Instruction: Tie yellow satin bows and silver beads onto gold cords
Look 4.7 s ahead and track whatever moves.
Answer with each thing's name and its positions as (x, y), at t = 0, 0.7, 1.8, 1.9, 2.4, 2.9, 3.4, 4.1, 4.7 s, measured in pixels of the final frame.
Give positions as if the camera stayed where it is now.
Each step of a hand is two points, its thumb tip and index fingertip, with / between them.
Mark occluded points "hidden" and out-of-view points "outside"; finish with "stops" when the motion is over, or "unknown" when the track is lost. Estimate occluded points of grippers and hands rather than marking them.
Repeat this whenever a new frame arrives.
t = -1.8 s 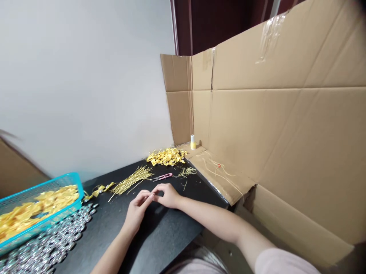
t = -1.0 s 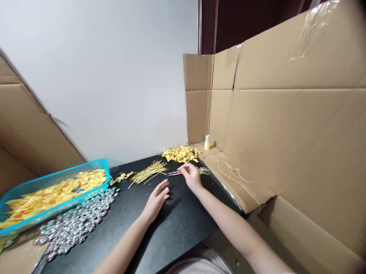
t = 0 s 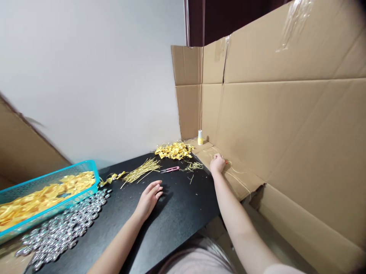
yellow satin bow with silver bead and gold loop: hidden hidden (149, 144) (150, 144) (168, 139) hidden hidden hidden hidden
yellow satin bow with silver bead and gold loop: hidden hidden hidden hidden hidden hidden (161, 150) (154, 150) (125, 163)
left hand: (161, 185)/(161, 182) (162, 186)/(162, 183) (146, 142)/(145, 144) (146, 143)/(145, 144) (150, 150)/(150, 148) (158, 156)/(158, 158) (163, 159)/(161, 156) (159, 154)/(160, 150) (126, 165)/(127, 166)

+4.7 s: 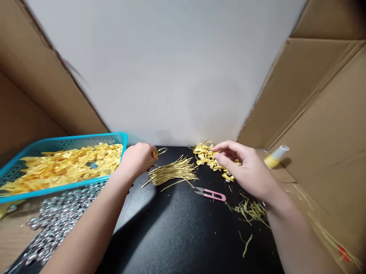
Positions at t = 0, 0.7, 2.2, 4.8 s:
left hand: (155, 158)/(157, 159) (152, 155)/(152, 152) (158, 171)/(166, 155) (185, 214)/(190, 214)
right hand: (214, 155)/(211, 156) (206, 158)/(205, 161) (190, 175)/(191, 177) unknown

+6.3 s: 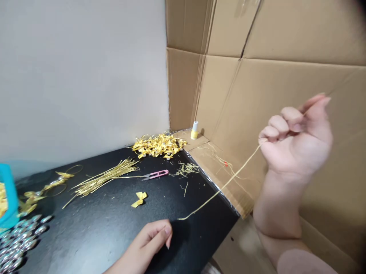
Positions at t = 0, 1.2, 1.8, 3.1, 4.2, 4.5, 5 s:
plain yellow satin bow: (140, 199) (139, 199) (140, 197) (135, 203) (134, 203) (130, 203) (131, 208)
needle with long yellow thread: (232, 179) (205, 163) (187, 181) (180, 180) stops
left hand: (171, 225)/(165, 249) (140, 207)/(136, 198) (141, 206)/(144, 205) (130, 215)/(136, 210) (134, 211)/(135, 204) (134, 209)/(136, 204) (134, 210)/(138, 208)
right hand: (313, 94)/(316, 102) (203, 113)/(201, 122) (146, 190)/(150, 194) (140, 203)/(141, 205) (141, 200)/(143, 201) (143, 201)/(142, 204) (143, 210)/(139, 213)

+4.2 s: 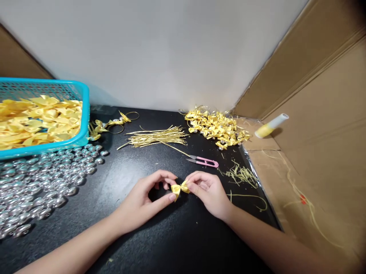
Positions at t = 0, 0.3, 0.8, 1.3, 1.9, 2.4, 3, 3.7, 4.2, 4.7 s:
plain yellow satin bow: (180, 189) (177, 187) (176, 192) (176, 191) (180, 191) (180, 192) (176, 195) (175, 182) (181, 187) (182, 186)
left hand: (174, 192)/(176, 184) (175, 191)/(177, 184) (175, 191)/(178, 189) (175, 191)/(178, 190) (176, 188)/(175, 192) (179, 193)/(181, 192) (176, 192)/(177, 193) (178, 187)/(175, 178) (183, 191)/(176, 193) (182, 191)/(176, 193)
right hand: (186, 186)/(186, 188) (189, 190)/(187, 194) (185, 199)/(180, 200) (184, 195)/(181, 202) (184, 191)/(185, 197) (191, 187)/(192, 194) (193, 189)/(194, 192) (188, 193)/(194, 203) (188, 193)/(197, 206) (188, 193)/(197, 206)

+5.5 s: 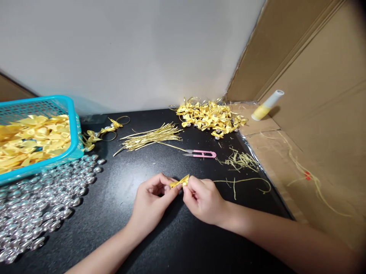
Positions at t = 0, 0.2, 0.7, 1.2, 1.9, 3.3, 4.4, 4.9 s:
plain yellow satin bow: (180, 182) (180, 182) (180, 182) (180, 182) (182, 188) (181, 186) (184, 190) (182, 187)
left hand: (180, 187)/(175, 192) (181, 187)/(176, 193) (181, 187)/(176, 193) (180, 187)/(176, 193) (179, 195)/(180, 201) (181, 191)/(176, 197) (180, 197)/(181, 202) (180, 194)/(179, 199)
right hand: (187, 187)/(194, 200) (186, 187)/(193, 202) (186, 189)/(194, 204) (186, 188)/(193, 203) (185, 196)/(188, 208) (185, 194)/(189, 207) (184, 196)/(189, 208) (185, 196)/(190, 211)

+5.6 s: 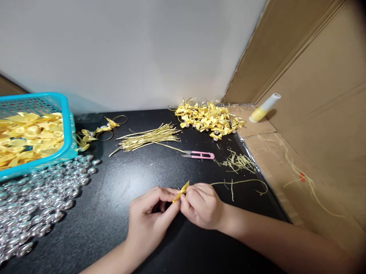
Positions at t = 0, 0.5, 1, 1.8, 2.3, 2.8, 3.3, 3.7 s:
plain yellow satin bow: (182, 191) (174, 188) (179, 193) (161, 153) (135, 63) (128, 91) (149, 102) (152, 109)
needle with long yellow thread: (240, 181) (236, 183) (237, 183) (203, 186) (129, 85) (113, 97) (241, 40) (322, 35)
left hand: (177, 199)/(178, 205) (172, 195)/(171, 200) (177, 199)/(175, 204) (155, 155)/(158, 162) (117, 66)/(126, 81) (102, 89)/(110, 98) (135, 100)/(147, 109) (140, 108)/(150, 113)
right hand: (182, 198)/(185, 211) (179, 200)/(178, 180) (174, 206)/(184, 195) (160, 148)/(161, 152) unknown

